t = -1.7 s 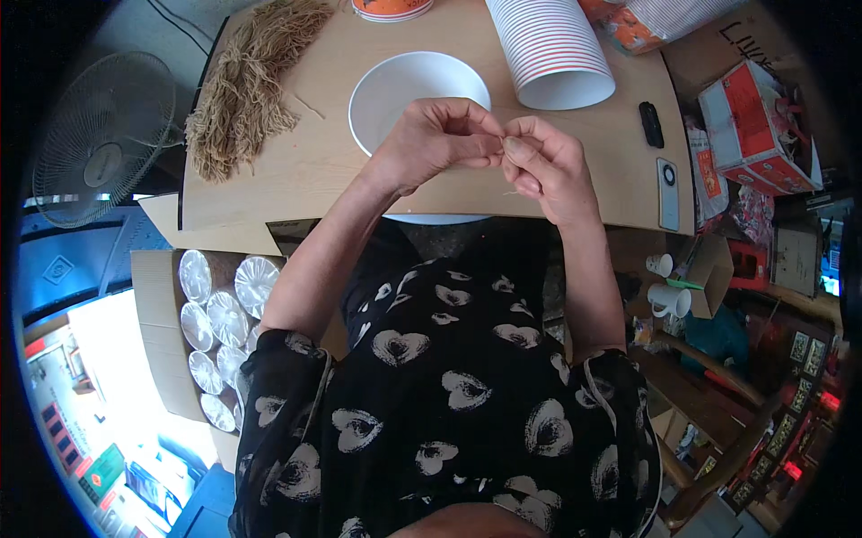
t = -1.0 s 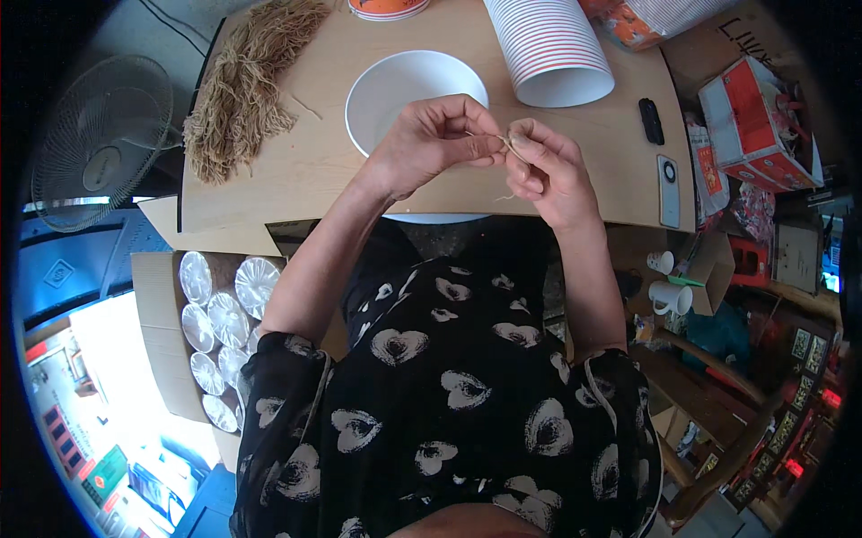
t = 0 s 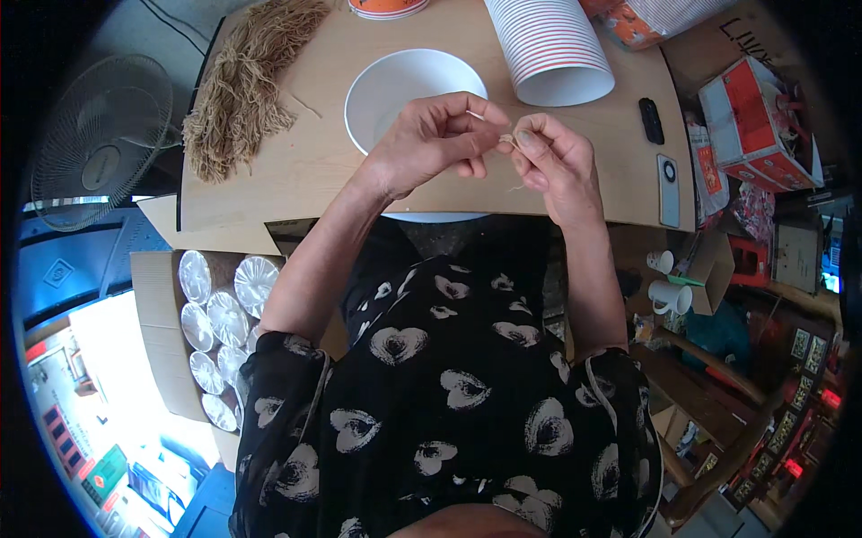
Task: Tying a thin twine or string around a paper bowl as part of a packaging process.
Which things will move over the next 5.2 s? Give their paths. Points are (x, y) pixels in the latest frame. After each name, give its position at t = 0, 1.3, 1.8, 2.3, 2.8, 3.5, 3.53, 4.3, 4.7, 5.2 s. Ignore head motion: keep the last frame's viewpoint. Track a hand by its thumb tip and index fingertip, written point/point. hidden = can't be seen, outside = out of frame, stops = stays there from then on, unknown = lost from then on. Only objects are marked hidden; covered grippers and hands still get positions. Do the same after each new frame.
orange paper bowl with white inside: (411, 95) (411, 95) (418, 108) (381, 94) (379, 104) stops
piece of thin twine: (509, 140) (574, 183) (590, 175) (554, 111) (520, 142) (450, 243) (457, 237) (481, 195) (468, 200) (431, 179)
left hand: (489, 142)/(503, 120) (474, 172)/(477, 162) (460, 175)/(457, 154) (426, 151)/(428, 130) (493, 230)/(494, 230) (422, 247)/(417, 241) (412, 242)/(407, 236) (310, 172)/(303, 153) (310, 217)/(307, 200) (374, 269)/(378, 255)
right hand: (522, 129)/(513, 135) (631, 206)/(629, 204) (690, 209)/(681, 202) (627, 160)/(617, 150) (539, 165)/(532, 157) (470, 240)/(475, 237) (473, 236)/(479, 234) (490, 200)/(494, 197) (479, 204)/(479, 205) (446, 184)/(445, 179)

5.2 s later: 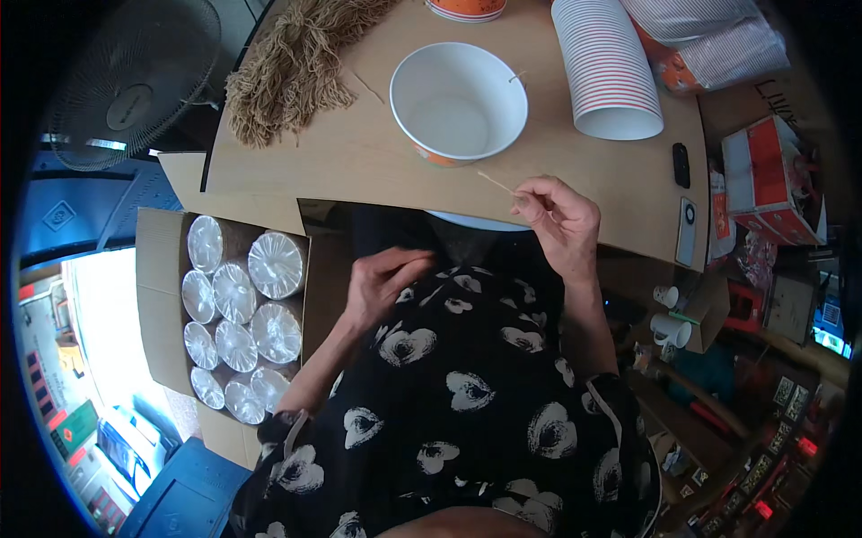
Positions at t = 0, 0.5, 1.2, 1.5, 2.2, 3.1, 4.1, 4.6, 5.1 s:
orange paper bowl with white inside: (458, 104) (458, 104) (458, 104) (458, 104) (468, 132) (481, 116) (493, 119) (507, 127) (505, 131)
piece of thin twine: (506, 188) (487, 225) (546, 191) (628, 143) (497, 127) (497, 132) (519, 182) (569, 158) (509, 134)
left hand: (419, 265)/(423, 253) (463, 221)/(471, 217) (415, 175)/(424, 156) (401, 123)/(417, 107) (453, 119)/(447, 106) (483, 143)/(478, 132) (497, 179)/(498, 174) (496, 166)/(495, 160) (517, 134)/(523, 145)
right hand: (521, 196)/(518, 191) (497, 236)/(500, 224) (561, 196)/(558, 197) (660, 126)/(657, 122) (506, 138)/(512, 136) (501, 142)/(510, 146) (530, 187)/(533, 177) (567, 118)/(572, 106) (522, 105)/(508, 81)

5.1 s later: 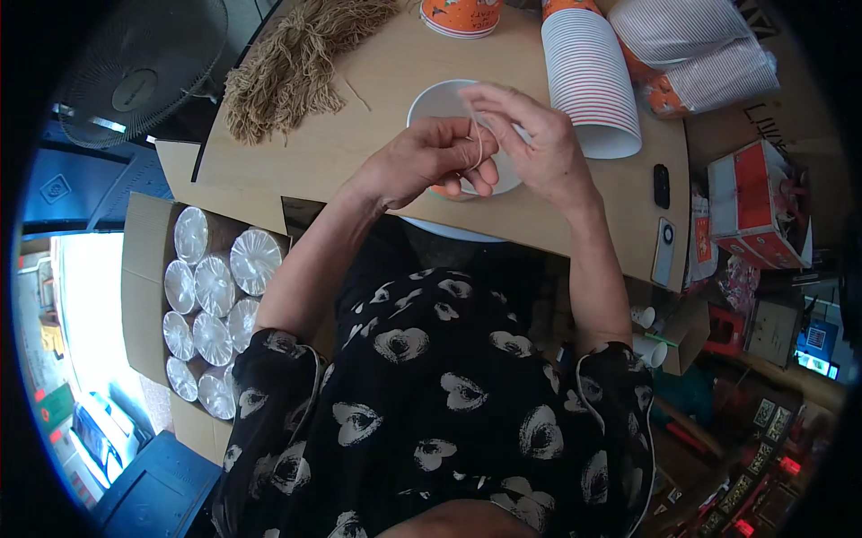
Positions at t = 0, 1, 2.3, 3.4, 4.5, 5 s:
left hand: (486, 143)/(494, 154) (489, 143)/(499, 152) (473, 142)/(472, 143) (467, 146)/(465, 138) (474, 149)/(479, 147) (485, 160)/(487, 151)
right hand: (494, 116)/(480, 93) (511, 164)/(512, 160) (500, 123)/(494, 124) (490, 127)/(483, 127) (493, 160)/(498, 153) (499, 157)/(497, 156)

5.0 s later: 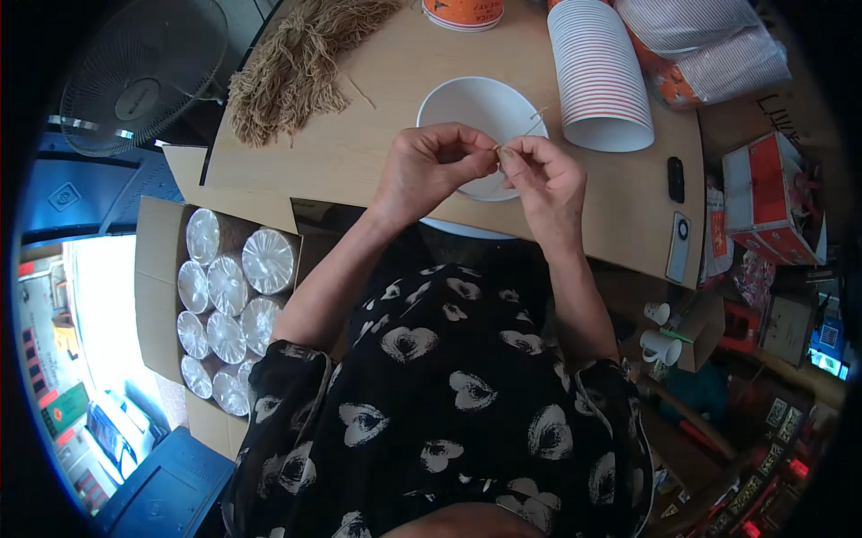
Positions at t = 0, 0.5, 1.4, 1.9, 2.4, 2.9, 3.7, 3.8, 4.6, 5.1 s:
orange paper bowl with white inside: (482, 136) (482, 136) (482, 136) (482, 136) (482, 136) (482, 136) (482, 136) (482, 136) (482, 136) (511, 152)
piece of thin twine: (498, 148) (509, 150) (497, 165) (498, 159) (500, 154) (506, 154) (508, 162) (508, 162) (513, 166) (570, 162)
left hand: (489, 157)/(492, 148) (485, 152)/(489, 150) (490, 167)/(488, 160) (489, 164)/(486, 159) (483, 156)/(491, 139) (480, 164)/(487, 132) (487, 166)/(493, 127) (488, 166)/(494, 127) (497, 173)/(500, 166) (454, 187)/(460, 176)
right hand: (504, 153)/(503, 152) (522, 141)/(513, 135) (504, 159)/(499, 161) (508, 157)/(500, 152) (510, 151)/(503, 152) (516, 142)/(511, 151) (515, 156)/(513, 160) (515, 155)/(512, 159) (520, 172)/(519, 168) (597, 165)/(590, 159)

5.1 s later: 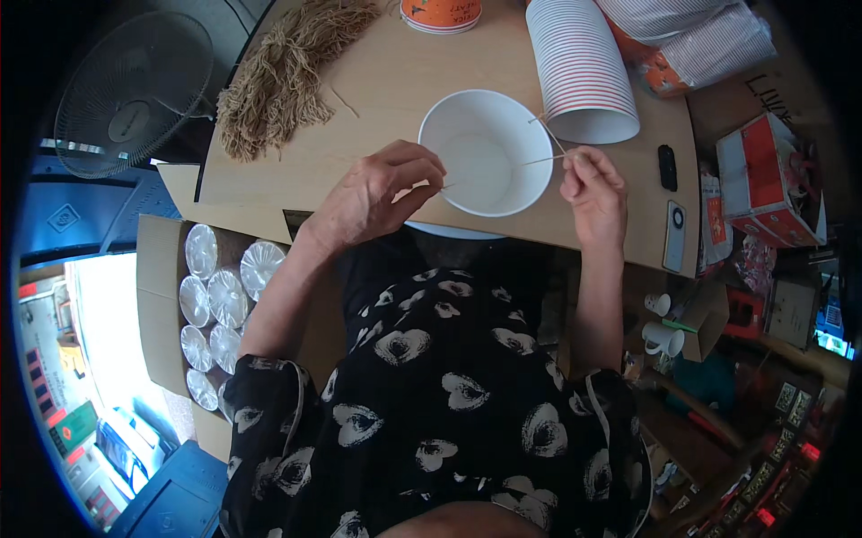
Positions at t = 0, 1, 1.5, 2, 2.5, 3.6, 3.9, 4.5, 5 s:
orange paper bowl with white inside: (485, 152) (501, 158) (503, 153) outside outside outside outside outside outside
piece of thin twine: (550, 157) (567, 157) (576, 158) hidden hidden hidden hidden hidden hidden
short stack of orange paper bowls: (440, 13) (440, 13) (440, 13) (440, 13) (440, 13) (443, 17) (451, 22) stops
left hand: (435, 190)/(440, 180) (462, 211)/(480, 185) (455, 210)/(484, 186) outside outside outside outside (471, 1)/outside (520, 65)/(530, 46)
right hand: (579, 158)/(572, 153) (613, 155)/(600, 148) (614, 157)/(602, 153) (579, 199)/(581, 194) (573, 201)/(573, 199) (574, 203)/(573, 200) (575, 203)/(575, 202) (571, 203)/(571, 201) (567, 199)/(568, 197)

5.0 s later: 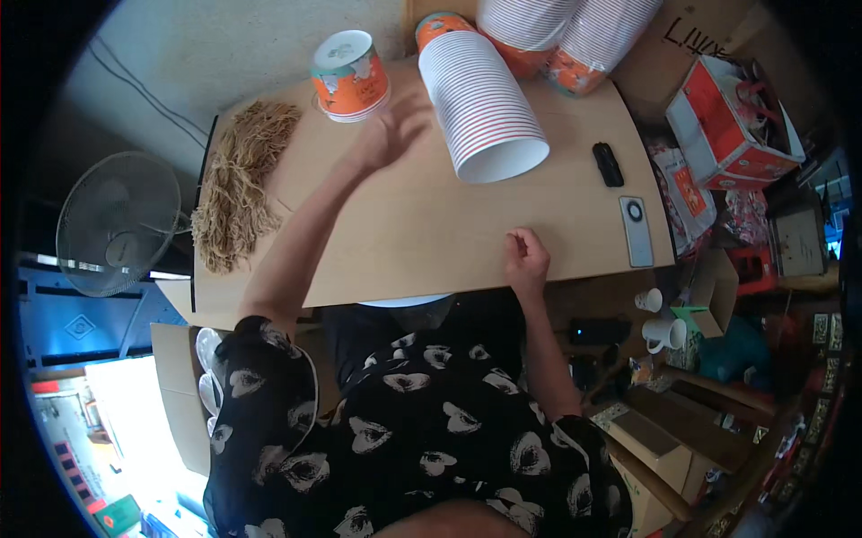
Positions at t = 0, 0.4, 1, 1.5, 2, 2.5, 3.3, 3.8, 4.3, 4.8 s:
orange paper bowl with white inside: (349, 73) (349, 73) (350, 72) (343, 72) (354, 118) (343, 135) (361, 151) (346, 155) stops
short stack of orange paper bowls: (354, 108) (354, 108) (354, 110) (344, 112) (362, 161) (358, 172) (344, 184) (343, 188) (351, 188) (356, 194)
left hand: (413, 130)/(418, 107) (353, 88)/(319, 50) (364, 62)/(321, 33) (355, 71)/(321, 33) (367, 125)/(319, 76) (368, 199)/(342, 180) (336, 195)/(348, 187) (335, 199)/(348, 191) (340, 198)/(354, 194) (349, 205)/(332, 194)
right hand: (505, 237)/(506, 234) (506, 238)/(507, 235) (507, 239)/(508, 237) (508, 239)/(509, 237) (504, 237)/(506, 232) (336, 135)/(339, 69) (361, 139)/(369, 85) (342, 140)/(355, 82) (342, 139)/(353, 80) (345, 158)/(362, 97)

